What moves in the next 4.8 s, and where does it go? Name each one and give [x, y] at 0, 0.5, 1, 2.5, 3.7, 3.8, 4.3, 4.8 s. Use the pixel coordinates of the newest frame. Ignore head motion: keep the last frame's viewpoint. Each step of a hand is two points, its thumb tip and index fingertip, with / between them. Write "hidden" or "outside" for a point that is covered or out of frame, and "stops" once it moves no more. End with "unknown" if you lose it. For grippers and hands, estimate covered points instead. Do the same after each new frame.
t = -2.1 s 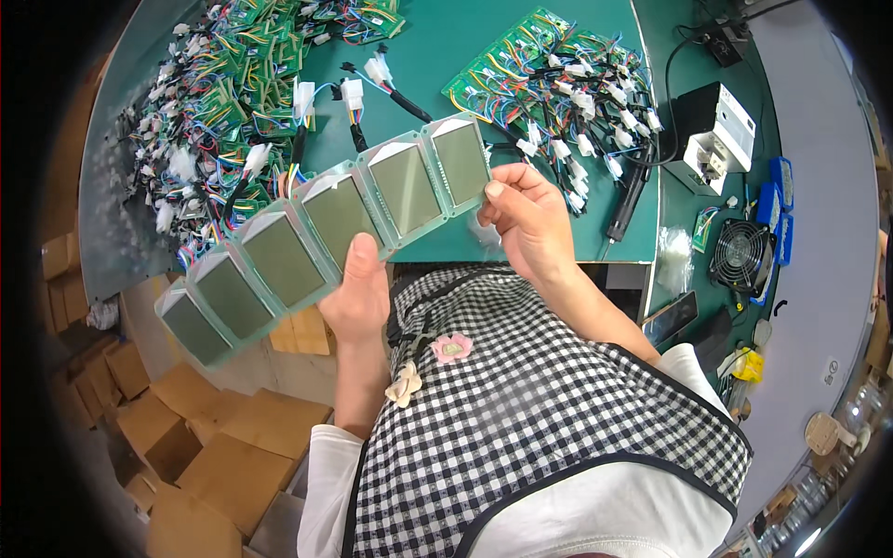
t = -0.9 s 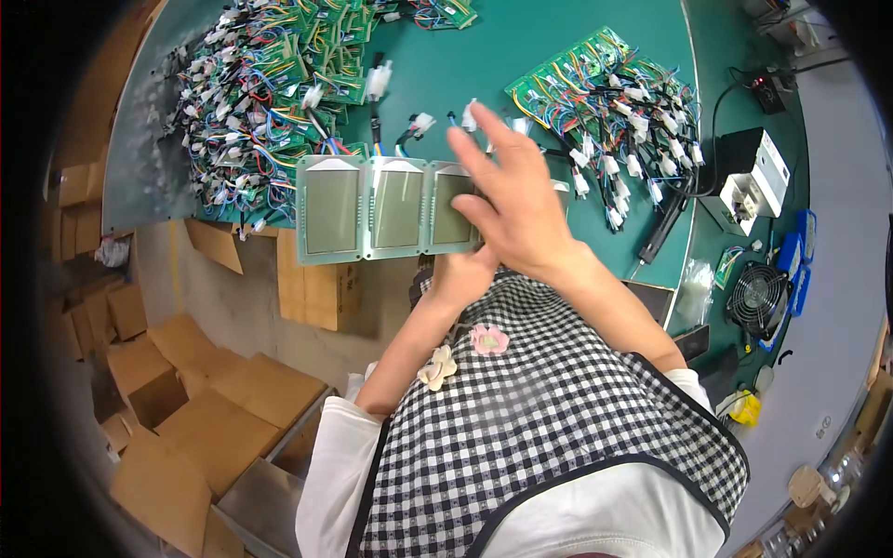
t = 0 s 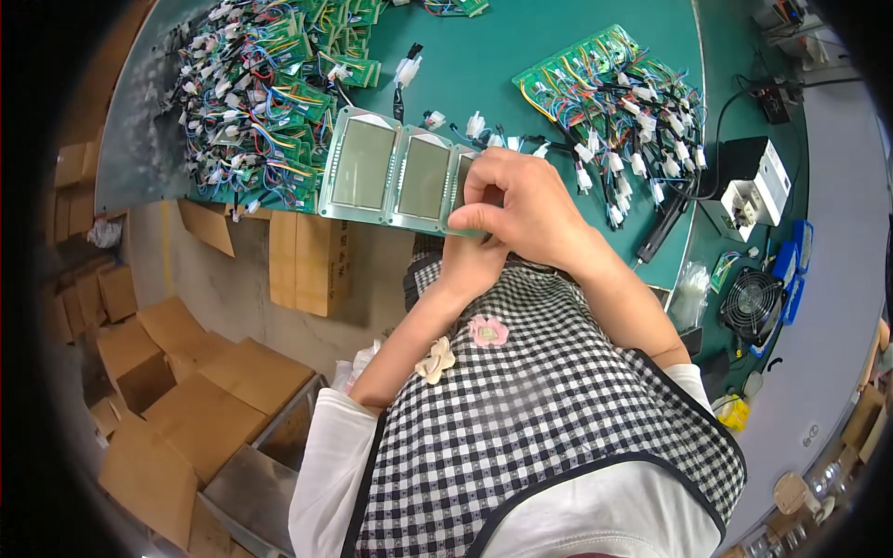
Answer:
green circuit board strip with six LCD screens and wires: [459, 187] [465, 191] [483, 209] [486, 213] [481, 213] stops
left hand: [515, 222]/[505, 188] [520, 228]/[515, 210] [531, 247]/[527, 221] [532, 253]/[530, 229] [526, 253]/[520, 223] stops
right hand: [456, 223]/[486, 204] [475, 229]/[499, 204] [511, 183]/[514, 176] [512, 187]/[516, 179] [503, 184]/[507, 176] stops

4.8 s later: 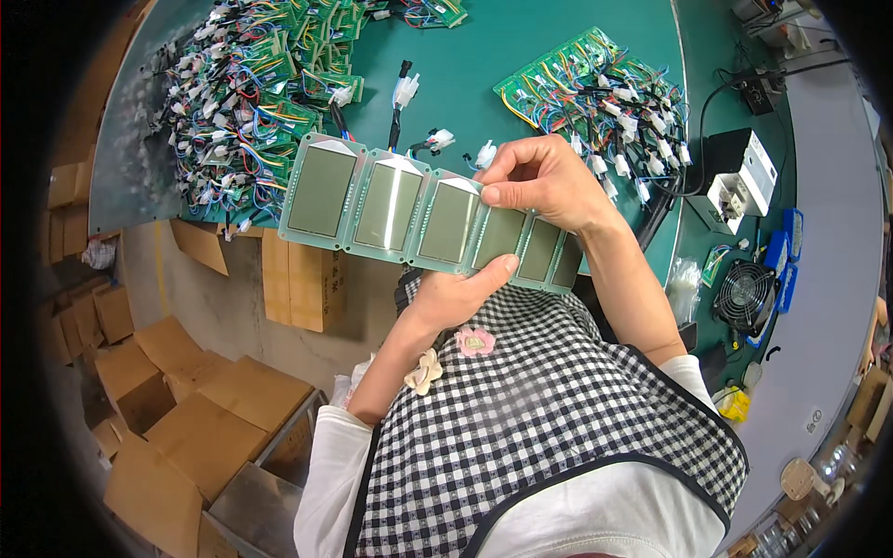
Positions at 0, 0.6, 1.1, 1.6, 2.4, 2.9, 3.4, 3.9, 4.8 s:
green circuit board strip with six LCD screens and wires: [465, 226] [460, 226] [441, 208] [409, 183] [435, 201] [436, 202] [417, 187] [432, 201] [431, 204]
left hand: [510, 263]/[506, 233] [505, 254]/[504, 233] [443, 237]/[460, 199] [413, 197]/[419, 176] [484, 229]/[454, 176] [492, 235]/[476, 189] [442, 191]/[447, 175] [481, 226]/[452, 173] [484, 226]/[459, 174]
right hand: [483, 196]/[487, 188] [465, 207]/[487, 189] [454, 211]/[460, 203] [545, 231]/[563, 222] [427, 207]/[412, 162] [431, 210]/[426, 191] [497, 207]/[497, 144] [419, 200]/[410, 174] [426, 189]/[422, 168]

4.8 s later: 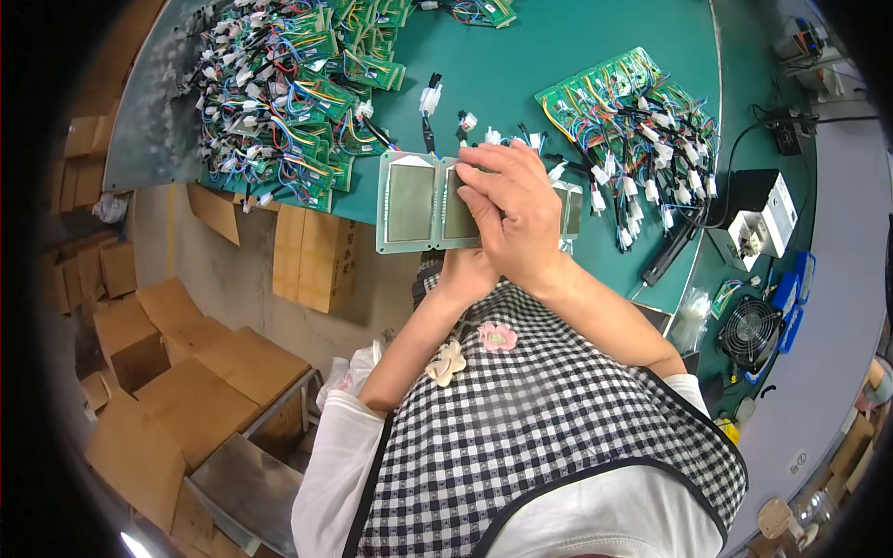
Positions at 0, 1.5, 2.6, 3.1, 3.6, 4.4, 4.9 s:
green circuit board strip with six LCD screens and wires: [467, 206] [473, 210] [482, 203] [476, 202] [475, 199] [546, 151] [499, 172]
left hand: [515, 234]/[497, 180] [510, 228]/[492, 188] [515, 224]/[509, 200] [521, 226]/[519, 206] [520, 221]/[519, 204] [515, 183]/[529, 122] [409, 193]/[410, 160]
right hand: [465, 192]/[465, 170] [471, 192]/[468, 179] [409, 208]/[388, 160] [413, 247]/[437, 213] [438, 205]/[448, 197] [631, 165]/[622, 121] [591, 144]/[601, 110]

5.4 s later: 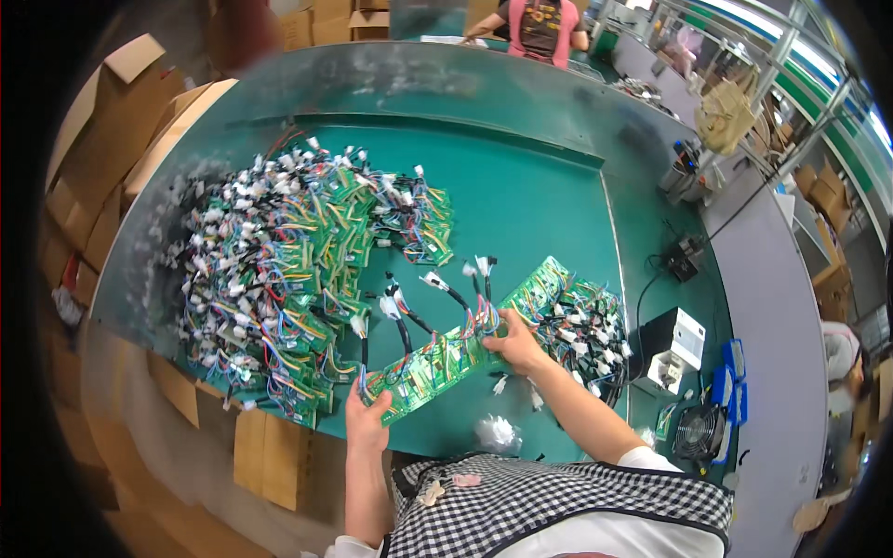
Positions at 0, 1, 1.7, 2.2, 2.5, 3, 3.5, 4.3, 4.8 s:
green circuit board strip with six LCD screens and wires: [433, 368] [436, 319] [434, 308] [407, 261] [415, 267] [409, 248] [417, 257] [440, 286] [440, 286]
green circuit board strip with six LCD screens and wires: [530, 296] [530, 296] [530, 296] [530, 296] [530, 296] [530, 296] [528, 314] [497, 357] [465, 390]
left hand: [388, 392]/[374, 372] [414, 340]/[402, 322] [433, 325]/[423, 309] [415, 283]/[401, 278] [427, 290]/[423, 290] [433, 263]/[428, 244] [422, 265]/[409, 240] [518, 390]/[522, 336] [529, 417]/[515, 362]
right hand: [480, 336]/[485, 316] [472, 324]/[483, 296] [451, 316]/[453, 290] [437, 277]/[437, 255] [427, 271]/[424, 254] [428, 274]/[417, 258] [552, 275]/[567, 262] [599, 428]/[584, 396] [540, 401]/[544, 375]

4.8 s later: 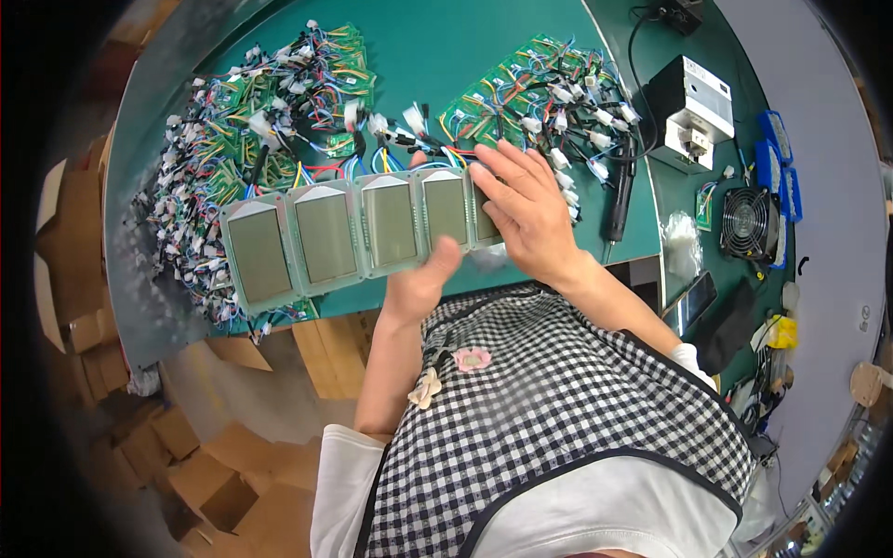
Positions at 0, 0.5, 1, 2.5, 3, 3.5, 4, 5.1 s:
green circuit board strip with six LCD screens and wires: [374, 226] [334, 244] [352, 250] [327, 269] [328, 269] [325, 269] [356, 262] [356, 268]
left hand: [453, 237]/[424, 165] [356, 234]/[335, 198] [399, 250]/[351, 197] [350, 264]/[315, 220] [359, 262]/[322, 221] [369, 266]/[325, 225] [444, 266]/[388, 212] [444, 265]/[381, 209]
right hand: [491, 205]/[477, 169] [509, 236]/[512, 230] [473, 209]/[455, 174] [462, 234]/[479, 210] [453, 239]/[468, 225] [502, 215]/[506, 213] [419, 290]/[439, 249] [431, 225]/[420, 188]

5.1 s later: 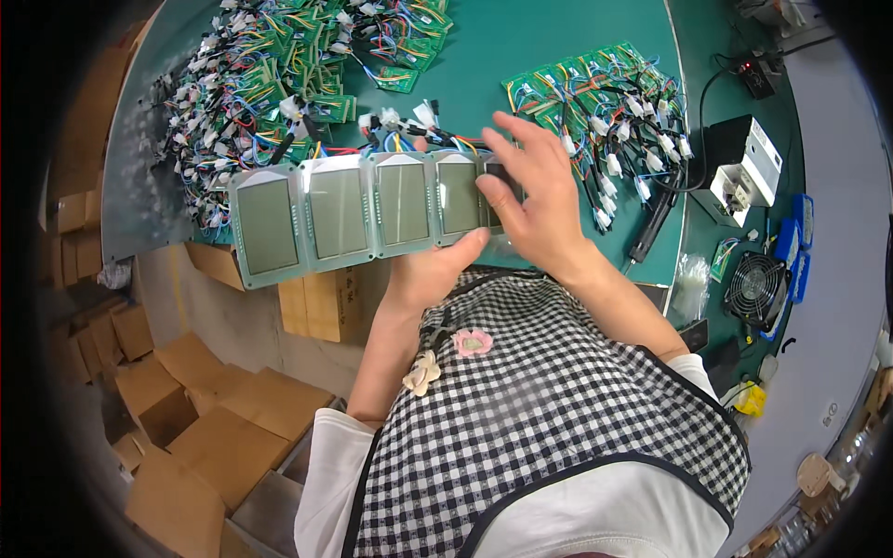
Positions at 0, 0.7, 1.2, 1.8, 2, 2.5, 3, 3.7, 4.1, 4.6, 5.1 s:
green circuit board strip with six LCD screens and wires: [384, 205] [382, 201] [405, 206] [408, 213] [392, 199] [425, 205] [422, 207] [417, 212] [418, 209] [431, 201] [431, 204]
left hand: [485, 230]/[436, 150] [463, 221]/[399, 151] [468, 217]/[438, 163] [474, 223]/[452, 185] [429, 203]/[426, 185] [479, 213]/[455, 175] unknown
right hand: [485, 184]/[488, 142] [509, 230]/[514, 228] [510, 195]/[525, 141] [457, 228]/[459, 213] [532, 214]/[538, 212] [426, 207]/[424, 150] [423, 198]/[427, 163] [404, 210]/[397, 176] [393, 248]/[424, 213] [428, 244]/[442, 215] [427, 211]/[437, 192]

